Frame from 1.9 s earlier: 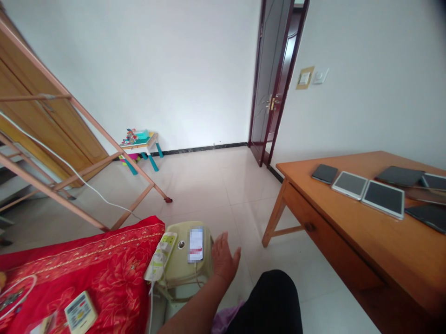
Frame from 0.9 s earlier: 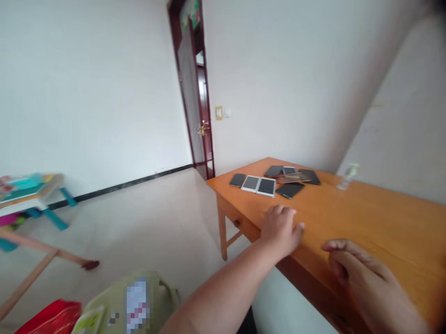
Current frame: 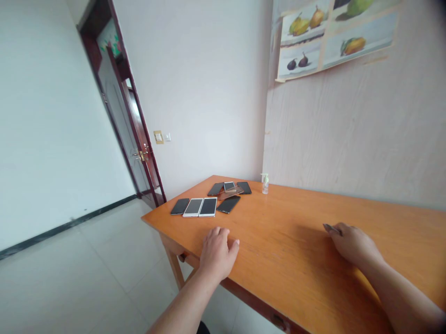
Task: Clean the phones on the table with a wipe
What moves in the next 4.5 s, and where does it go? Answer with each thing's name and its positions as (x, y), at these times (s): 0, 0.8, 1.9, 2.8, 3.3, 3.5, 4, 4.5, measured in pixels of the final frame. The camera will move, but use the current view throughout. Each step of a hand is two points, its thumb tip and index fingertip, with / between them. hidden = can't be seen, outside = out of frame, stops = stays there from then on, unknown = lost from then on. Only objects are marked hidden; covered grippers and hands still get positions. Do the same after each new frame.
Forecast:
crumpled white wipe: (332, 229) (310, 247) (303, 244) (303, 246) (302, 245) (302, 244) (304, 249) (304, 248)
left hand: (236, 241)/(231, 237) (235, 229)/(229, 224) (233, 202)/(227, 200) (232, 193)/(229, 189) unknown
right hand: (325, 226)/(332, 238) (302, 231)/(305, 241) (299, 237)/(300, 244) (298, 238)/(298, 246) (297, 239)/(298, 245) (299, 236)/(300, 239) (297, 234)/(298, 241) (297, 232)/(298, 241)

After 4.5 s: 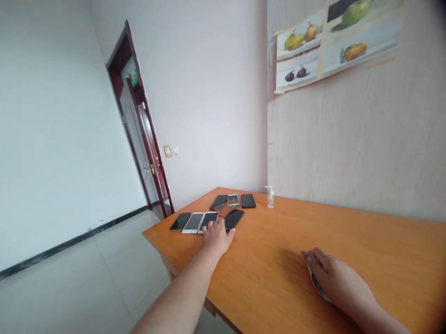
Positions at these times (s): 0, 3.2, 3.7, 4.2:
teal-backed smartphone: (219, 201) hidden (219, 199) (242, 210)
pale translucent brown phone case: (226, 209) hidden hidden (207, 205)
dark translucent brown phone case: hidden hidden (219, 199) (242, 210)

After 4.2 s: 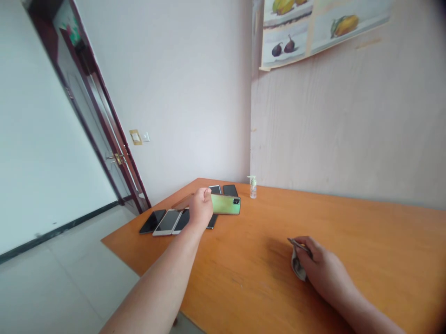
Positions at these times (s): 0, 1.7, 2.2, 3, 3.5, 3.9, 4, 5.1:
crumpled white wipe: (298, 262) (316, 251) (316, 251) (309, 250) (311, 239) (318, 238) stops
teal-backed smartphone: (224, 205) (266, 237) (268, 247) (271, 252) (272, 254) (272, 254) (272, 254) (275, 242)
dark translucent brown phone case: (224, 205) (266, 239) (268, 249) (271, 253) (272, 256) (272, 256) (272, 256) (275, 243)
left hand: (209, 190)/(211, 193) (291, 279)/(290, 278) (266, 234)/(267, 231) (275, 253)/(269, 227) (257, 224)/(258, 218) (264, 222)/(260, 218) (265, 222)/(261, 218) (262, 210)/(259, 210)

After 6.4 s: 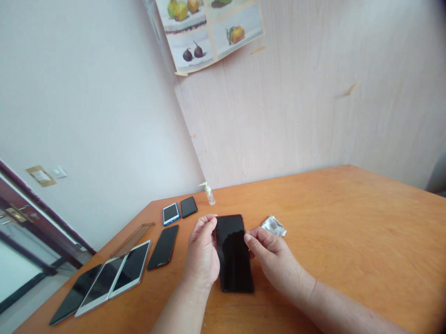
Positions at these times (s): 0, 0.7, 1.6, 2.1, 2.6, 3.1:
teal-backed smartphone: (234, 253) (231, 256) (237, 270) (242, 275) (233, 272) (232, 273)
dark translucent brown phone case: (234, 254) (232, 257) (238, 271) (243, 276) (234, 273) (232, 274)
left hand: (218, 220)/(215, 219) (214, 218)/(216, 220) (228, 224)/(232, 233) (229, 227)/(235, 239) (222, 223)/(230, 232) (222, 222)/(224, 238)
right hand: (246, 235)/(246, 249) (245, 238)/(242, 245) (256, 232)/(255, 240) (255, 234)/(256, 250) (251, 235)/(254, 251) (250, 242)/(250, 253)

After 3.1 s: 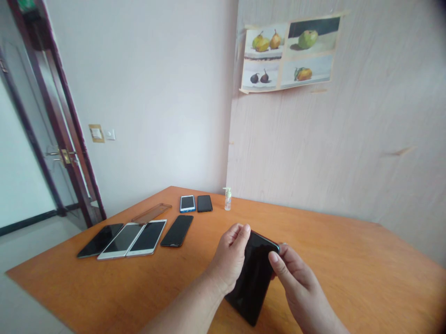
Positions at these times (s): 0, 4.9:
teal-backed smartphone: (253, 276) (273, 252)
dark translucent brown phone case: (253, 276) (257, 296)
left hand: (251, 227)/(246, 243) (279, 263)/(259, 233)

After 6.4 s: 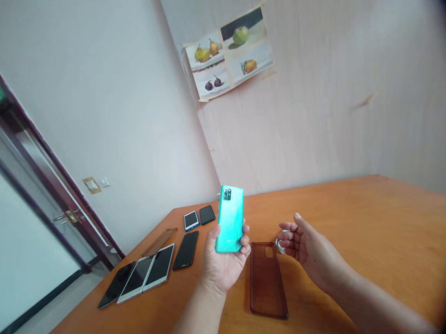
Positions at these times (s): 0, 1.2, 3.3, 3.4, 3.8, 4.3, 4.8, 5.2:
crumpled white wipe: (282, 243) (282, 243) hidden hidden (286, 243) (290, 238) (299, 242) (297, 244)
teal-backed smartphone: (230, 220) (208, 218) (256, 239) (257, 240) (260, 242) (262, 244) (274, 251) (275, 251)
dark translucent brown phone case: (267, 278) (273, 276) (227, 232) stops
left hand: (222, 225)/(241, 221) (207, 218)/(213, 222) (262, 257)/(249, 248) (262, 258)/(250, 249) (262, 260)/(251, 251) (264, 264)/(253, 253) (275, 273)/(265, 255) (279, 273)/(268, 255)
right hand: (293, 218)/(283, 227) (283, 262)/(278, 258) unknown

